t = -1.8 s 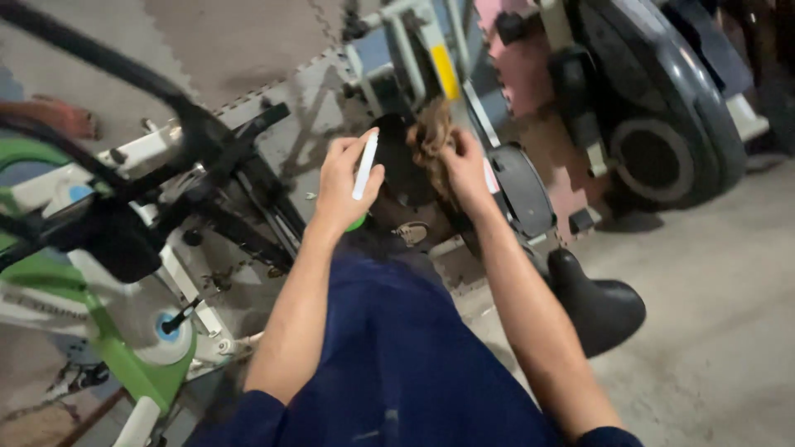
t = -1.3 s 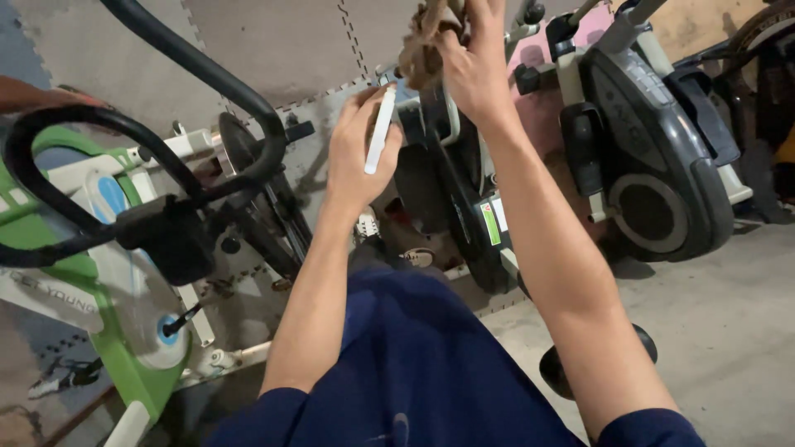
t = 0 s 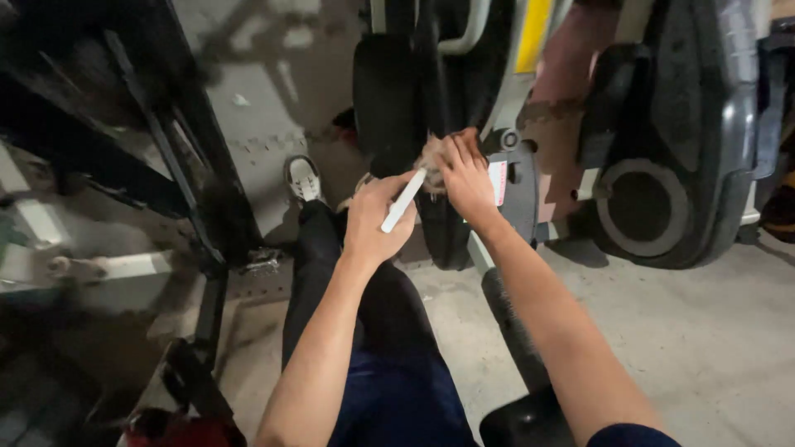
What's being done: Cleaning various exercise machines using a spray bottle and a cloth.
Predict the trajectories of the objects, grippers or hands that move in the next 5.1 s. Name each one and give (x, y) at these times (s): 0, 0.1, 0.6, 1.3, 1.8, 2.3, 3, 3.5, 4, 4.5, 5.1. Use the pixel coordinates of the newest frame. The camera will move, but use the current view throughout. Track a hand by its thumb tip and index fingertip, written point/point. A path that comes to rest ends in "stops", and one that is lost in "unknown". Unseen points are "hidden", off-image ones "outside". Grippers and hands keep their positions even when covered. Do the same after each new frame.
green spray bottle with white nozzle: (397, 209) (389, 204) (362, 184) (335, 169) (333, 157) (336, 156) (360, 159) (365, 164) (367, 161) (361, 141) (377, 151)
brown cleaning cloth: (441, 156) (443, 157) (436, 147) (428, 132) (416, 61) (412, 53) (427, 76) (430, 130) (450, 108) (436, 98) (421, 87)
left hand: (408, 197)/(417, 175) (397, 195)/(404, 172) (370, 179)/(370, 154) (341, 166)/(339, 137) (337, 154)/(337, 127) (341, 154)/(340, 126) (365, 156)/(367, 128) (371, 163)/(370, 135) (372, 159)/(370, 134) (364, 139)/(368, 125) (380, 153)/(371, 148)
right hand: (450, 174)/(440, 153) (443, 176)/(435, 153) (419, 108)/(420, 79) (429, 157)/(425, 130) (423, 93)/(411, 65) (430, 46)/(434, 42) (437, 101)/(436, 67) (442, 152)/(431, 118) (434, 135)/(429, 108) unknown

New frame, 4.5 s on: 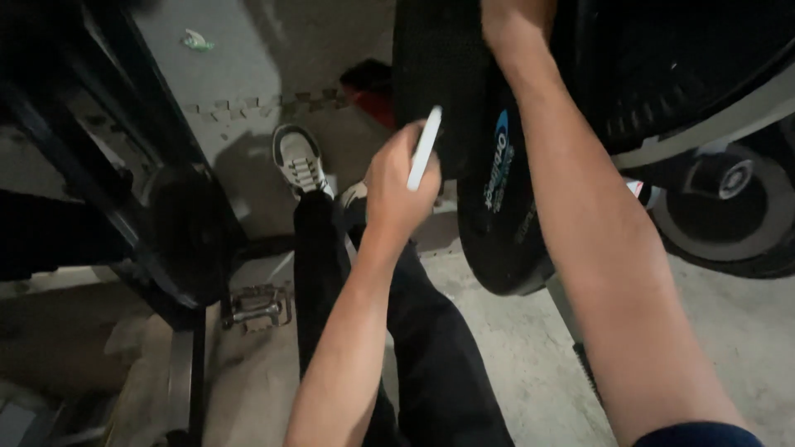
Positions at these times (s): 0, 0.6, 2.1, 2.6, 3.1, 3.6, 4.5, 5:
green spray bottle with white nozzle: (420, 154) (437, 164) (386, 161) (385, 162) (391, 161) (391, 162) (391, 171) (377, 173)
brown cleaning cloth: (539, 78) (505, 53) (429, 39) (430, 8) (434, 58) (429, 97) (464, 89) (468, 59)
left hand: (426, 153)/(430, 126) (443, 168)/(426, 159) (390, 144)/(381, 118) (391, 145)/(379, 119) (397, 145)/(387, 120) (396, 144)/(386, 120) (397, 154)/(383, 127) (381, 153)/(369, 131)

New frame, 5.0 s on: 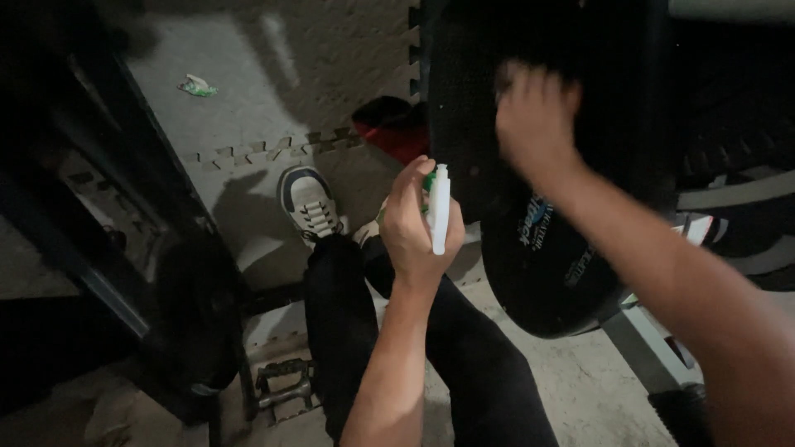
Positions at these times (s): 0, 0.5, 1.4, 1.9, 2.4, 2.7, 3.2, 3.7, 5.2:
green spray bottle with white nozzle: (437, 212) (447, 214) (433, 225) (430, 219) (427, 209) (425, 206) (429, 204) (438, 198) (449, 199)
brown cleaning cloth: (509, 81) (506, 104) (501, 143) (465, 204) (467, 178) (447, 122) (465, 50) (441, 139) hidden
left hand: (442, 189)/(426, 165) (451, 196)/(433, 167) (438, 205)/(422, 179) (435, 196)/(420, 171) (430, 189)/(413, 162) (428, 186)/(411, 161) (433, 183)/(415, 154) (443, 176)/(426, 151) (452, 179)/(438, 150)

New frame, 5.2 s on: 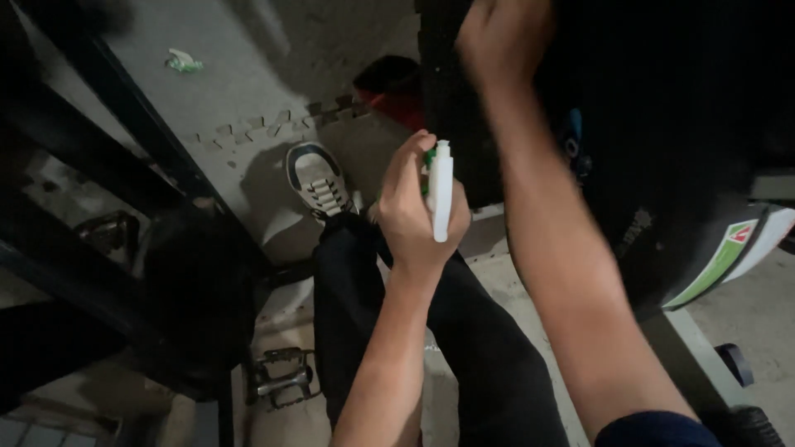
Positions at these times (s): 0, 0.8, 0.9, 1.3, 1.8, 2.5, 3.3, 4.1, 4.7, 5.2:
green spray bottle with white nozzle: (439, 194) (445, 198) (446, 196) (437, 198) (439, 193) (429, 170) (443, 179) (437, 189) (424, 187) (397, 187)
brown cleaning cloth: hidden hidden hidden (473, 130) outside outside (517, 113) (504, 96) (468, 121) (411, 23)
left hand: (442, 170)/(423, 136) (453, 177)/(435, 142) (453, 177)/(434, 142) (443, 175)/(423, 142) (442, 167)/(421, 135) (434, 148)/(412, 113) (447, 160)/(427, 125) (440, 165)/(419, 133) (428, 163)/(405, 134) (397, 165)/(370, 136)
right hand: (482, 2)/(480, 1) outside outside (476, 150)/(488, 130) outside outside (516, 143)/(528, 111) (498, 133)/(508, 97) (473, 142)/(474, 118) (428, 23)/outside

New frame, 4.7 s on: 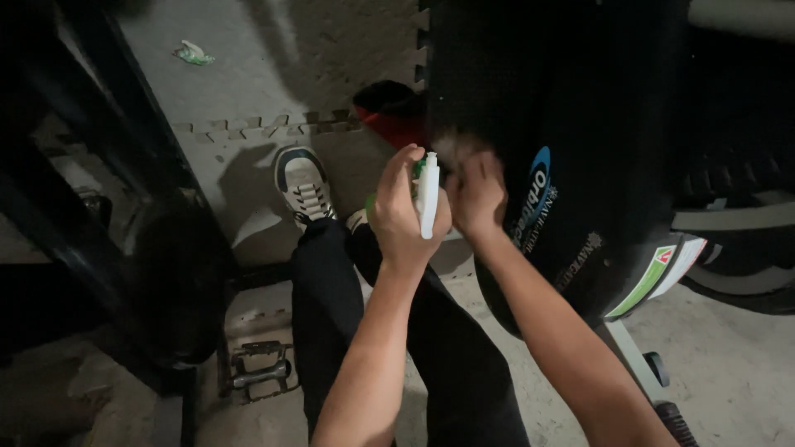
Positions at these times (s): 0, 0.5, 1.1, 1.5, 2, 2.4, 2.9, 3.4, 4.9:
green spray bottle with white nozzle: (426, 197) (403, 195) (397, 204) (415, 204) (426, 208) (424, 236) (476, 158) (492, 25) outside
brown cleaning cloth: (460, 149) (420, 59) (423, 46) (448, 168) (477, 71) (451, 179) (477, 75) outside hidden
left hand: (431, 177)/(415, 150) (405, 176)/(385, 148) (400, 179)/(384, 156) (419, 177)/(402, 152) (431, 182)/(418, 158) (436, 217)/(424, 191) (490, 149)/(481, 97) (507, 13)/outside outside
right hand: (461, 167)/(465, 146) (435, 62)/(441, 43) (448, 86)/(428, 70) (433, 198)/(435, 170) (471, 103)/(484, 76) (455, 198)/(461, 181) (444, 181)/(446, 162) outside outside

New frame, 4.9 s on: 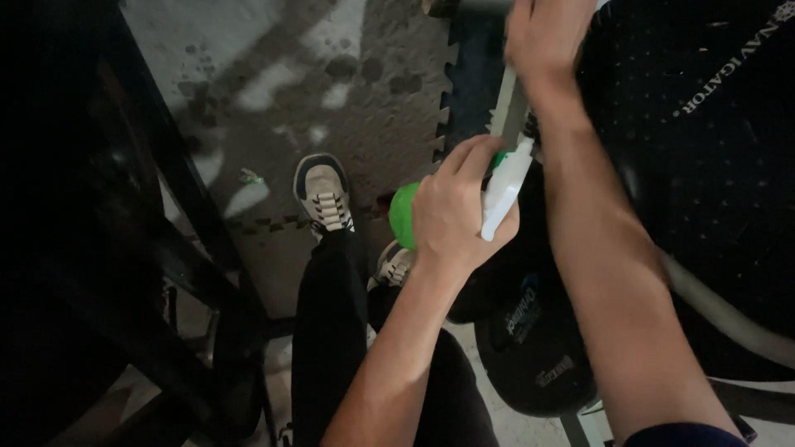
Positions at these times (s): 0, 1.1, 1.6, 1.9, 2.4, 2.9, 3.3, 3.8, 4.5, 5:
green spray bottle with white nozzle: (494, 194) (462, 184) (460, 172) (457, 168) (467, 196) (507, 234) (522, 243) (551, 308) outside (644, 389)
brown cleaning cloth: hidden (439, 1) (498, 6) (489, 11) (505, 17) (618, 26) (749, 36) (789, 195) outside outside
left hand: (504, 192)/(498, 145) (475, 172)/(466, 135) (467, 171)/(465, 124) (464, 160)/(464, 118) (485, 189)/(484, 132) (525, 220)/(534, 173) (537, 228)/(548, 184) (564, 286)/(585, 256) outside/(645, 428) (662, 393)/(654, 375)
right hand: (524, 16)/outside outside (494, 19)/(524, 1) (485, 13)/outside (549, 42)/(559, 1) outside (655, 6)/outside (736, 60)/(771, 55) outside outside

